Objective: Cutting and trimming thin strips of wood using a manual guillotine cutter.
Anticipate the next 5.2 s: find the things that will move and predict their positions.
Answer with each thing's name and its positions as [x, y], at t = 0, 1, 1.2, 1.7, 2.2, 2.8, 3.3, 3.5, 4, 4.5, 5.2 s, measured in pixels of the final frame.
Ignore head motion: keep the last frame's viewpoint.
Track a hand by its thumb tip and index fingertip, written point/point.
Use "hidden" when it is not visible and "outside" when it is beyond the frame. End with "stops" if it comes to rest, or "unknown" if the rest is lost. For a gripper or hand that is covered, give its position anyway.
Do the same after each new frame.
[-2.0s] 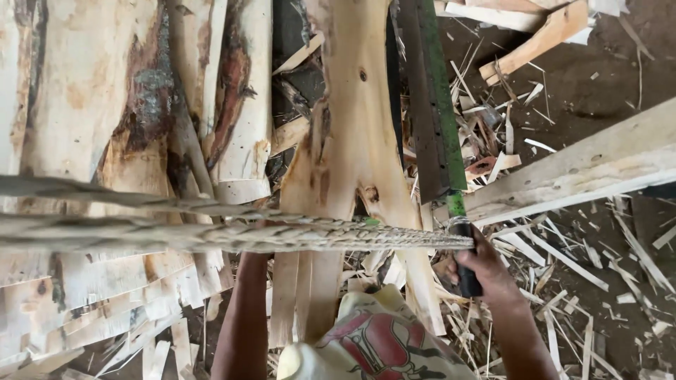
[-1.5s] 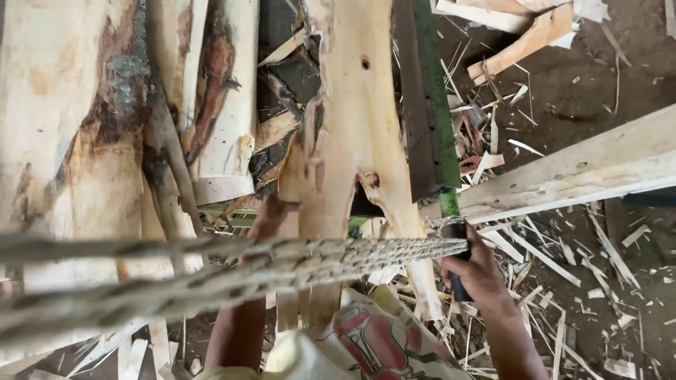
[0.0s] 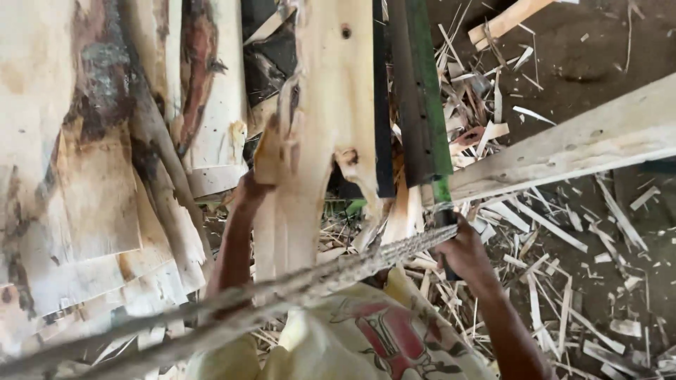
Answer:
green guillotine blade lever with black handle: [426, 111] [418, 91] [423, 92] [419, 98] [423, 92] [427, 92] [425, 97] [424, 99] [420, 100] [423, 111] [420, 108]
knotted wood veneer sheet: [333, 106] [319, 63] [345, 53] [329, 103] [333, 93] [353, 102] [369, 107] [372, 104] [374, 88] [370, 105] [341, 107]
left hand: [276, 187]/[268, 175] [350, 112]/[344, 106] [315, 72]/[314, 53] [290, 140]/[292, 124] [298, 152]/[295, 131] [328, 162]/[323, 139] [349, 164]/[336, 143] [350, 152]/[340, 130] [356, 125]/[349, 104] [339, 157]/[332, 139] [309, 152]/[299, 133]
right hand: [435, 240]/[435, 225] [428, 231]/[436, 218] [430, 232]/[436, 221] [432, 227]/[435, 222] [436, 224]/[439, 217] [439, 229]/[442, 217] [433, 231]/[439, 213] [430, 230]/[438, 211] [436, 234]/[438, 208] [429, 227]/[435, 210] [428, 227]/[435, 216]

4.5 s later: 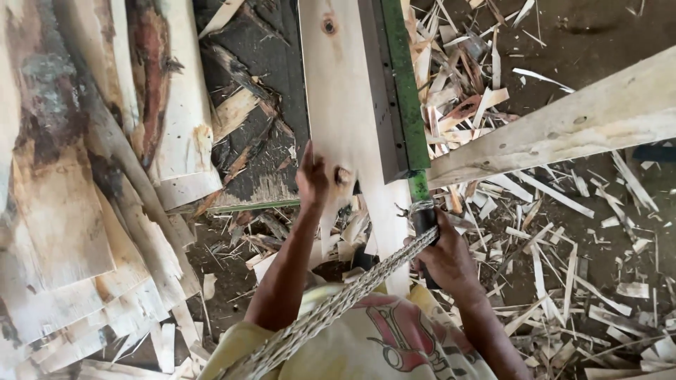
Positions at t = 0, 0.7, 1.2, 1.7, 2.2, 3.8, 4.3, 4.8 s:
green guillotine blade lever with black handle: [401, 106] [393, 106] [384, 104] [374, 107] [372, 108] [416, 105] stops
knotted wood veneer sheet: [346, 100] [315, 103] [315, 97] [310, 96] [308, 98] [321, 93] stops
straight pale veneer strip: hidden hidden hidden hidden hidden [375, 226] [387, 223] [375, 207]
left hand: [317, 158]/[309, 139] [286, 153]/[274, 134] [285, 154]/[277, 131] [284, 149]/[275, 126] [285, 142]/[276, 122] [352, 192]/[349, 183] [363, 248]/[360, 234] [344, 229]/[350, 225]
right hand: [408, 241]/[415, 219] [407, 241]/[415, 226] [395, 239]/[407, 221] [393, 233]/[399, 215] [392, 222]/[395, 216] unknown

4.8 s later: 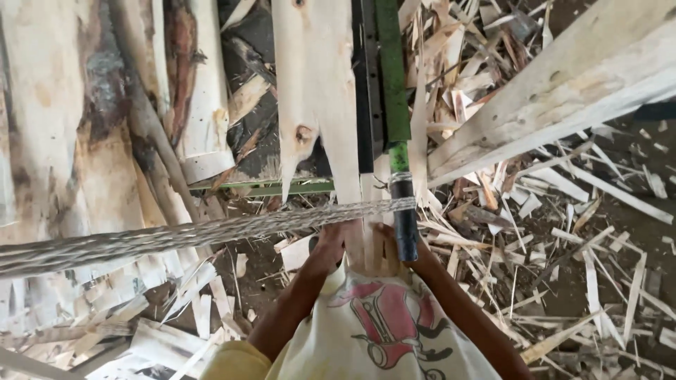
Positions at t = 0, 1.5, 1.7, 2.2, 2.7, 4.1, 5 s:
knotted wood veneer sheet: [315, 74] [315, 74] [315, 74] [315, 74] [315, 74] [298, 73] [312, 70]
straight pale veneer strip: [374, 195] [324, 59] [221, 31] [211, 104] stops
tapered veneer offcut: [419, 132] hidden hidden [418, 155] [414, 166] [407, 163] [397, 185]
left hand: [344, 216]/[352, 213] [346, 156]/[339, 108] [267, 141]/[248, 99] [288, 196]/[279, 187] [310, 215]/[314, 212] [310, 217]/[313, 217] [293, 134]/[272, 124]
right hand: [402, 228]/[403, 215] [353, 134]/[389, 71] [302, 152]/[328, 70] [410, 229]/[427, 223] [403, 214]/[414, 211] [394, 227]/[399, 230] [418, 234]/[413, 225]

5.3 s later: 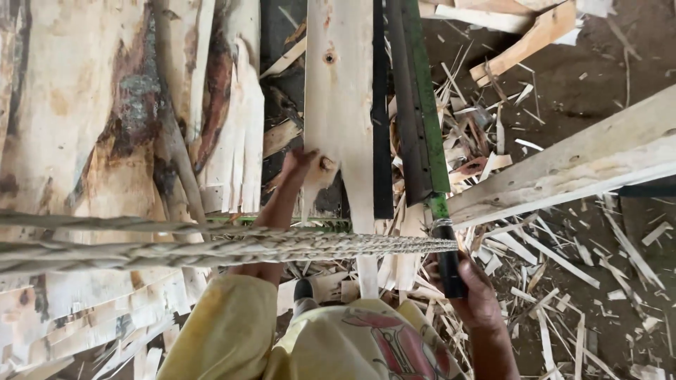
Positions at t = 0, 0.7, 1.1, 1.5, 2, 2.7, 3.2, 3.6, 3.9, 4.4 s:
green guillotine blade lever with black handle: [423, 121] [420, 120] [417, 120] [412, 119] [412, 123] [405, 134] [398, 137] [398, 137] [398, 137] [393, 140]
knotted wood veneer sheet: [340, 106] [357, 121] [369, 117] [367, 127] [375, 130] [369, 124] [365, 123] [364, 124] [365, 124] [358, 125]
left hand: [316, 151]/[307, 148] [330, 178]/[321, 161] [351, 168]/[340, 149] [352, 183]/[345, 162] [361, 189]/[355, 169] [362, 173]/[355, 155] [362, 170]/[353, 149] [360, 170]/[353, 148] [360, 171]/[353, 149] [356, 168]/[347, 148]
right hand: [459, 259]/[440, 242] [427, 258]/[437, 231] [426, 256]/[430, 233] [422, 251]/[428, 237] [425, 262]/[435, 227] [419, 269]/[437, 231] [411, 262]/[424, 227] [415, 265]/[430, 227] [420, 267]/[433, 231] [408, 261]/[424, 227]

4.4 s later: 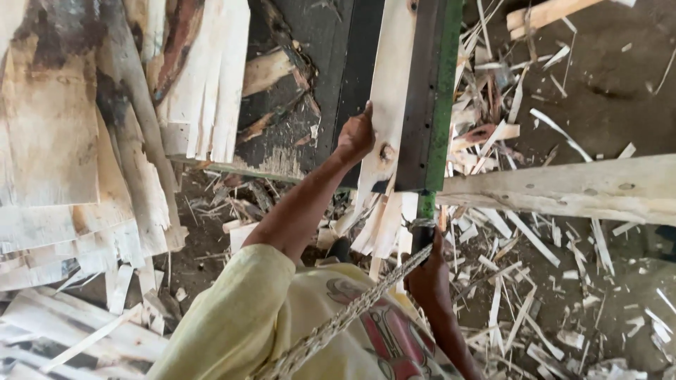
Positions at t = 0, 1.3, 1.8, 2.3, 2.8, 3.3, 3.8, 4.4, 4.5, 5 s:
green guillotine blade lever with black handle: [433, 116] [434, 121] [447, 115] [447, 133] [454, 130] [425, 130] [435, 134] [440, 122] [440, 124] [444, 118]
knotted wood veneer sheet: [392, 79] [388, 86] [370, 66] [217, 7] [204, 71] [194, 59] [299, 56] [271, 92] [272, 94] [180, 107]
left hand: [372, 127]/[367, 99] [370, 132]/[369, 116] [355, 122]/[350, 126] [324, 79]/[317, 75] [330, 100]/[326, 105] [328, 97]/[324, 99] [302, 126]/[292, 126] [243, 140]/[250, 143] [247, 135]/[261, 140] [181, 109]/[183, 109]
right hand: [405, 256]/[434, 224] [407, 263]/[424, 237] [413, 264]/[430, 237] [418, 276]/[433, 242] [428, 270]/[433, 253] [389, 247]/[408, 235] [402, 256]/[413, 242] [404, 259]/[418, 243] [404, 260]/[420, 245] [408, 258]/[431, 243]

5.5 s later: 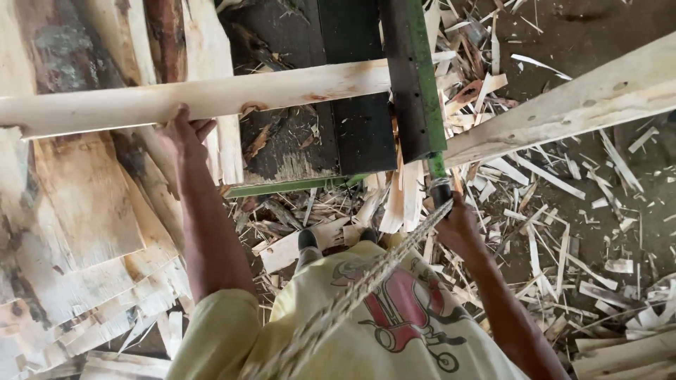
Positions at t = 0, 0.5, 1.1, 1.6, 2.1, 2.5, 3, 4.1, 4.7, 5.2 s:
green guillotine blade lever with black handle: [418, 90] [410, 89] [445, 77] [445, 77] [445, 77] [466, 79] [436, 77] [423, 84] [410, 84] [435, 78]
knotted wood veneer sheet: [195, 100] [197, 83] [226, 100] [346, 96] [373, 74] [380, 62] [379, 48] [374, 55] [371, 60] [367, 67]
left hand: [181, 105]/[172, 105] [187, 92]/[183, 92] [215, 101]/[211, 90] [331, 124]/[332, 122] [371, 171]/[362, 151] [382, 143]/[371, 119] [377, 124]/[370, 97] [372, 112]/[360, 88] [369, 119]/[353, 90] [370, 167]/[366, 168]
right hand: [435, 210]/[441, 199] [435, 213]/[437, 201] [458, 212]/[448, 210] [399, 221]/[401, 218] [418, 184]/[416, 177] [478, 226]/[476, 195] [452, 218]/[461, 187] [440, 204]/[451, 182] [426, 211]/[434, 194] [443, 212]/[449, 197]

